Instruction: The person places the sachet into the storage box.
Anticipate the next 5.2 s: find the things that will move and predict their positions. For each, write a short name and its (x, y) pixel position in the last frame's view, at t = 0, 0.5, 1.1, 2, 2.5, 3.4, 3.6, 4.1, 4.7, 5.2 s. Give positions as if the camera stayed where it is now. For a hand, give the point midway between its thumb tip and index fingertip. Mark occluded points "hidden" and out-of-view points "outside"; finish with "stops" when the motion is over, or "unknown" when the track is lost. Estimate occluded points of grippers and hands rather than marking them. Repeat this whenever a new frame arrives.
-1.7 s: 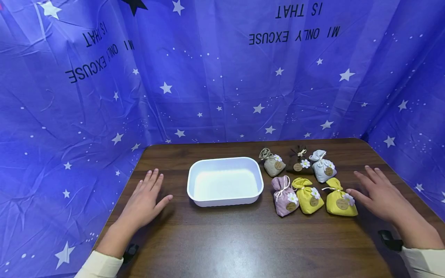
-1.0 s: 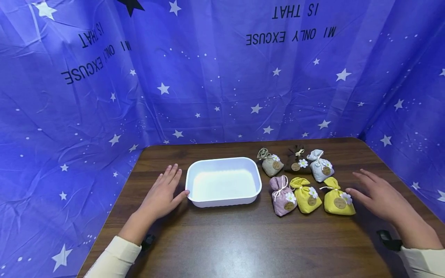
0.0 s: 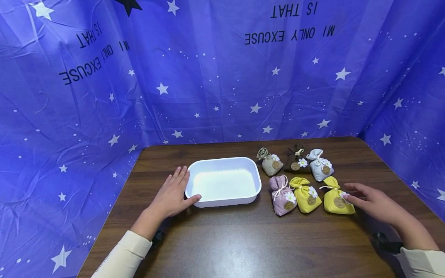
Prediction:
yellow drawstring sachet: (338, 199) (338, 199) (338, 199) (337, 200) (336, 200) (331, 191) (327, 187) (309, 176) (272, 161) (246, 157)
right hand: (346, 193) (343, 192) (343, 193) (341, 196) (340, 197) (336, 186) (332, 181) (314, 171) (275, 156) (247, 152)

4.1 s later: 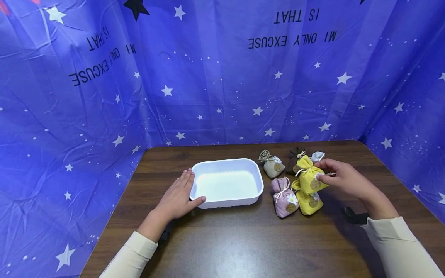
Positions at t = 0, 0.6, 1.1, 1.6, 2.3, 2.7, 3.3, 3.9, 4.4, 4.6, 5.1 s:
yellow drawstring sachet: (311, 178) (274, 163) (248, 159) (224, 161) (205, 170) (203, 175) stops
right hand: (315, 173) (277, 158) (250, 154) (225, 157) (206, 166) (204, 171) (206, 173) (217, 156) (249, 157) (262, 159) (294, 168)

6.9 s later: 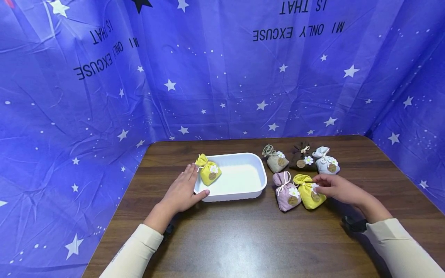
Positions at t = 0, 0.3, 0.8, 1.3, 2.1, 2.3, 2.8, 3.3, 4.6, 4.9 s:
yellow drawstring sachet: (311, 194) (311, 195) (311, 192) (311, 182) (295, 163) (286, 158) (270, 154) (253, 153) (225, 166) (223, 167)
right hand: (314, 188) (314, 189) (315, 186) (316, 177) (300, 157) (292, 153) (274, 148) (258, 148) (227, 159) (226, 161)

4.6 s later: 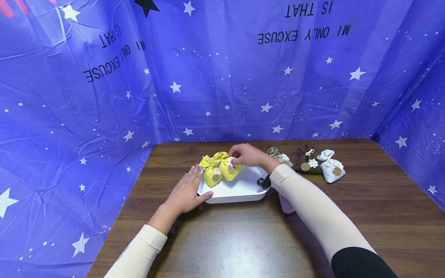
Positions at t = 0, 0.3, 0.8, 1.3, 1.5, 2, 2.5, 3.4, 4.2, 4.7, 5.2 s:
pink drawstring sachet: (286, 205) (286, 205) (286, 205) (286, 205) (286, 205) (286, 205) (286, 205) (291, 196) (289, 196) stops
right hand: (231, 161) (230, 163) (232, 163) (245, 154) (255, 155) (273, 162) (290, 176) (296, 193) (294, 193) stops

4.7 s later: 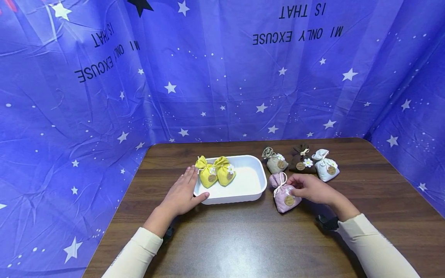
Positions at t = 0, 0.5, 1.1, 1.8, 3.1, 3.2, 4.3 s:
pink drawstring sachet: (286, 195) (284, 192) (281, 186) (272, 173) (242, 165) (242, 165) (243, 171)
right hand: (290, 191) (289, 189) (287, 182) (278, 168) (248, 160) stops

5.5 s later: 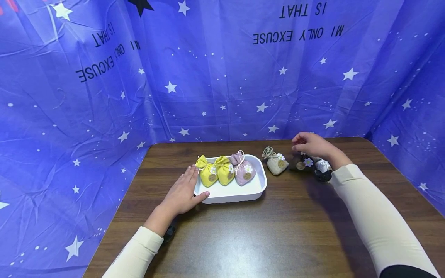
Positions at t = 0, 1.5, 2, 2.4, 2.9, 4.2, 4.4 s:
white drawstring sachet: (323, 166) (326, 166) (326, 167) (325, 167) (325, 167) (308, 157) (301, 156)
right hand: (293, 147) (331, 162) (332, 163) (331, 164) (331, 164) (316, 153) (308, 152)

